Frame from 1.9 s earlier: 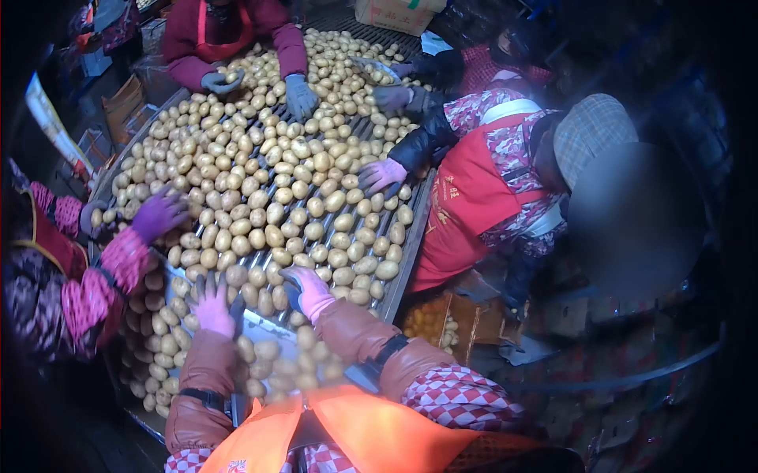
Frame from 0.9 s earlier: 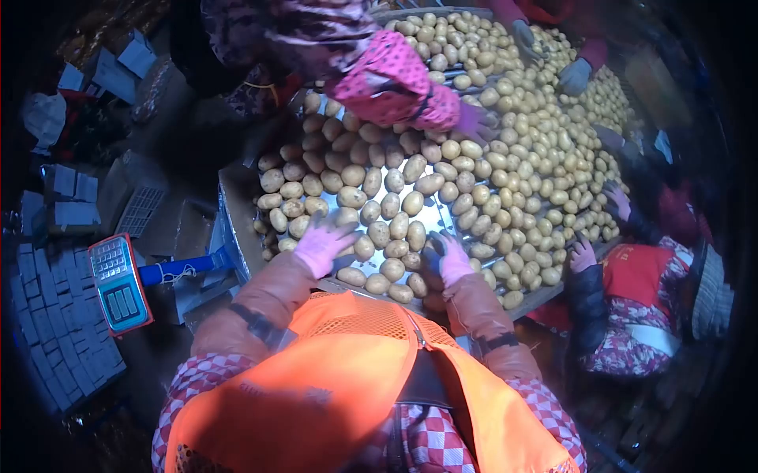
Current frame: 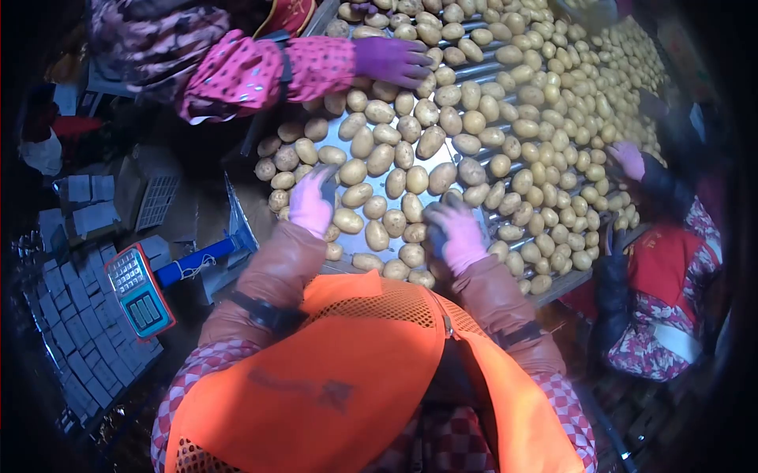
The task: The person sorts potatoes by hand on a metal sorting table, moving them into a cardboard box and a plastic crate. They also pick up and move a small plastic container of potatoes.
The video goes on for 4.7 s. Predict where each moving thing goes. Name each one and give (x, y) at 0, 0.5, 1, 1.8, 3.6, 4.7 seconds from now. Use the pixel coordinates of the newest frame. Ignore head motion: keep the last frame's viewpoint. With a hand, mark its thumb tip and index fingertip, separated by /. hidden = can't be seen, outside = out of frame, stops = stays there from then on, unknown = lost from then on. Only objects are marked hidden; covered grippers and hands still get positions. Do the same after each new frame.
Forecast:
handful of yellow potatoes: hidden hidden (405, 249) (455, 239) (493, 298) (475, 203)
left hand: (339, 193)/(347, 169) (361, 228)/(377, 210) (330, 203)/(338, 186) (378, 182)/(398, 157) (354, 268)/(364, 251) (425, 132)/(428, 104)
right hand: (438, 229)/(429, 211) (448, 237)/(446, 230) (407, 221)/(384, 226) (450, 224)/(444, 203) (493, 293)/(508, 273) (482, 178)/(468, 169)

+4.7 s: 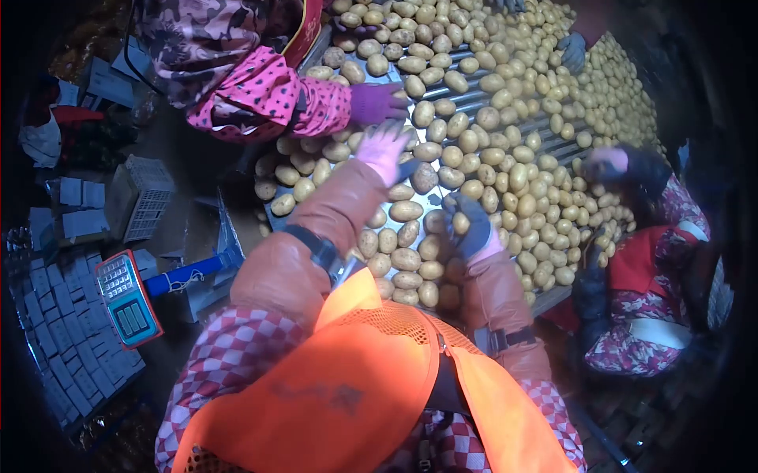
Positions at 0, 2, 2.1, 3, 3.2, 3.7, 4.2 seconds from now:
handful of yellow potatoes: (458, 222) (469, 325) (476, 352) hidden hidden hidden hidden
left hand: (412, 156)/(416, 129) (394, 223)/(400, 199) (408, 241)/(425, 213) (338, 230)/(343, 204) (346, 251)/(360, 229) (338, 190)/(342, 167) (345, 226)/(346, 199)
right hand: (465, 198)/(452, 191) (470, 317)/(469, 298) (490, 348)/(484, 328) (477, 295)/(484, 273) (480, 243)/(486, 228) (404, 247)/(403, 224) (456, 277)/(477, 255)

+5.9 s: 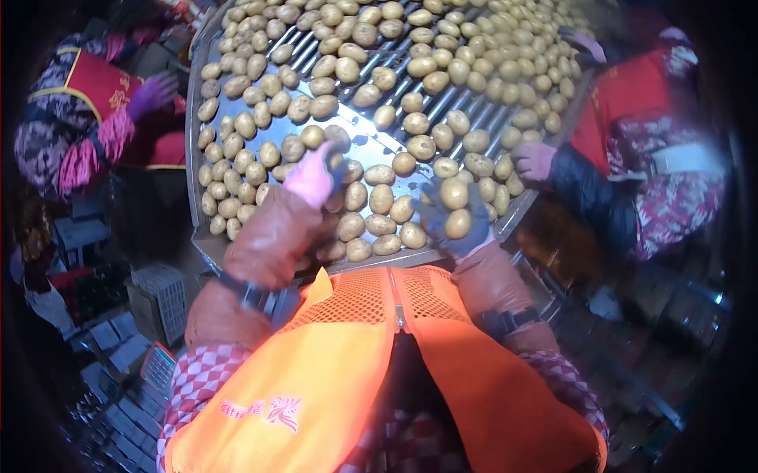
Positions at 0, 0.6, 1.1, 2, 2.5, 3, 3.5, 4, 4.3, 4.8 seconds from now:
pair of yellow potatoes: hidden hidden hidden hidden hidden hidden (388, 123) (398, 144) (362, 109) (413, 102)
left hand: (350, 169)/(343, 152) (396, 186)/(414, 169) (422, 210)/(424, 181) (285, 240)/(277, 222) (284, 205)/(274, 185) (293, 198)/(283, 175) (291, 191)/(289, 171) (289, 168)/(284, 159) (373, 158)/(377, 149) (327, 175)/(322, 157)
right hand: (438, 196)/(425, 184) (536, 260)/(532, 249) (435, 212)/(417, 193) (440, 174)/(459, 160) (407, 117)/(425, 95) (434, 173)/(432, 169) (387, 136)/(391, 123) (400, 140)/(395, 132) (364, 117)/(356, 110) (407, 91)/(396, 87)

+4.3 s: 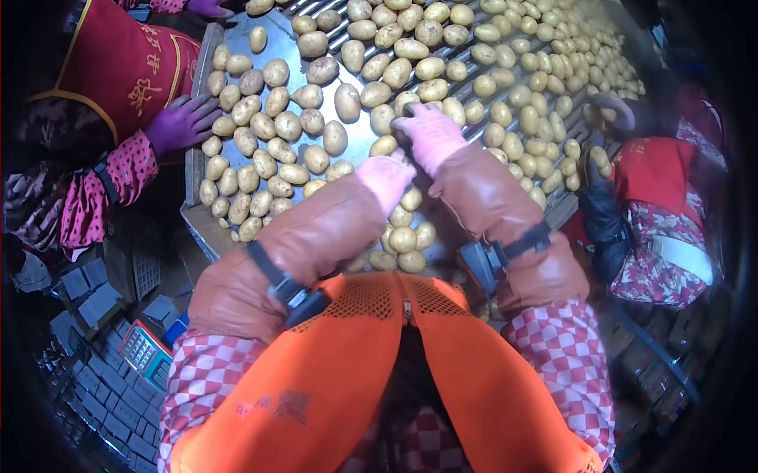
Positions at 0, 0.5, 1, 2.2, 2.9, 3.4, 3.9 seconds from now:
pair of yellow potatoes: (409, 124) (473, 144) (470, 247) hidden hidden hidden hidden
handful of small yellow potatoes: hidden hidden hidden hidden hidden (447, 248) (467, 157)
left hand: (407, 178)/(411, 168) (361, 193)/(358, 170) (391, 215)/(389, 195) (343, 226)/(341, 194) (355, 266)/(363, 235) (437, 187)/(456, 168) (398, 218)/(405, 188)
right hand: (409, 134)/(401, 123) (473, 134)/(458, 119) (485, 234)/(459, 215) (422, 230)/(425, 210) (524, 205)/(545, 188) (447, 222)/(438, 207) (472, 154)/(475, 135)

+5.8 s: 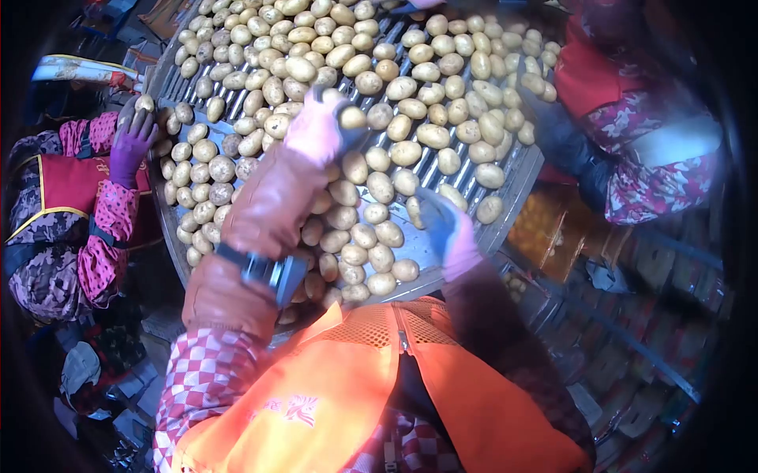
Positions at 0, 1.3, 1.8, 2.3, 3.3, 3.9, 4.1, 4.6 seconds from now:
handful of small yellow potatoes: (418, 213) (393, 223) (501, 309) hidden hidden hidden hidden hidden
handful of yellow potatoes: hidden hidden hidden hidden (361, 282) (363, 236) (384, 230) (404, 238)
left hand: (362, 133)/(352, 105) (339, 248)/(317, 219) (350, 272)/(350, 250) (299, 293)/(283, 268) (248, 236)/(243, 213) (312, 223)/(317, 198) (320, 209)/(325, 185) (261, 214)/(242, 194)
right hand: (425, 206)/(416, 192) (381, 214)/(371, 202) (516, 307)/(515, 293) (407, 200)/(401, 177) (353, 283)/(356, 269) (351, 227)/(338, 212) (380, 203)/(360, 206) (411, 215)/(394, 208)

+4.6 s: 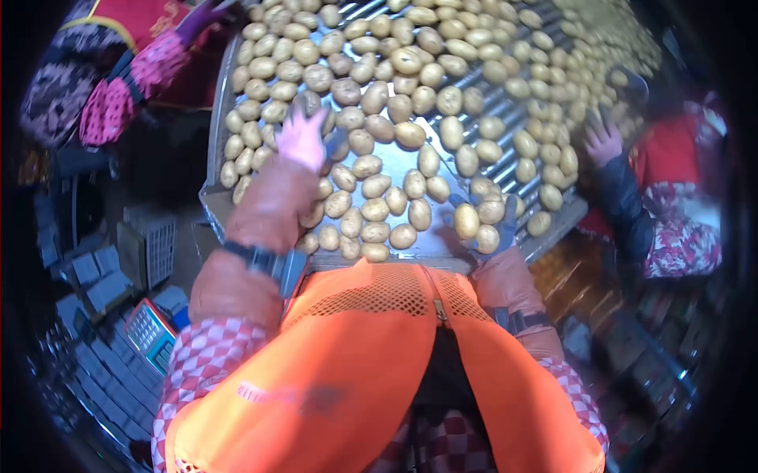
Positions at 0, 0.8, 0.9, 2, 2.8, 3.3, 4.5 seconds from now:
large misshapen potato: (405, 60) (405, 60) (405, 60) (405, 60) (455, 220) (621, 362) hidden
left hand: (339, 137)/(325, 108) (320, 202)/(320, 177) (307, 203)/(304, 180) (323, 206)/(332, 186) (423, 260)/(441, 223) (378, 215)/(385, 180) (323, 216)/(320, 196)
right hand: (500, 206)/(480, 191) (529, 256)/(523, 246) (526, 247)/(520, 231) (416, 212)/(417, 187) (469, 258)/(476, 215) (619, 360)/(628, 363) (434, 138)/(445, 108)

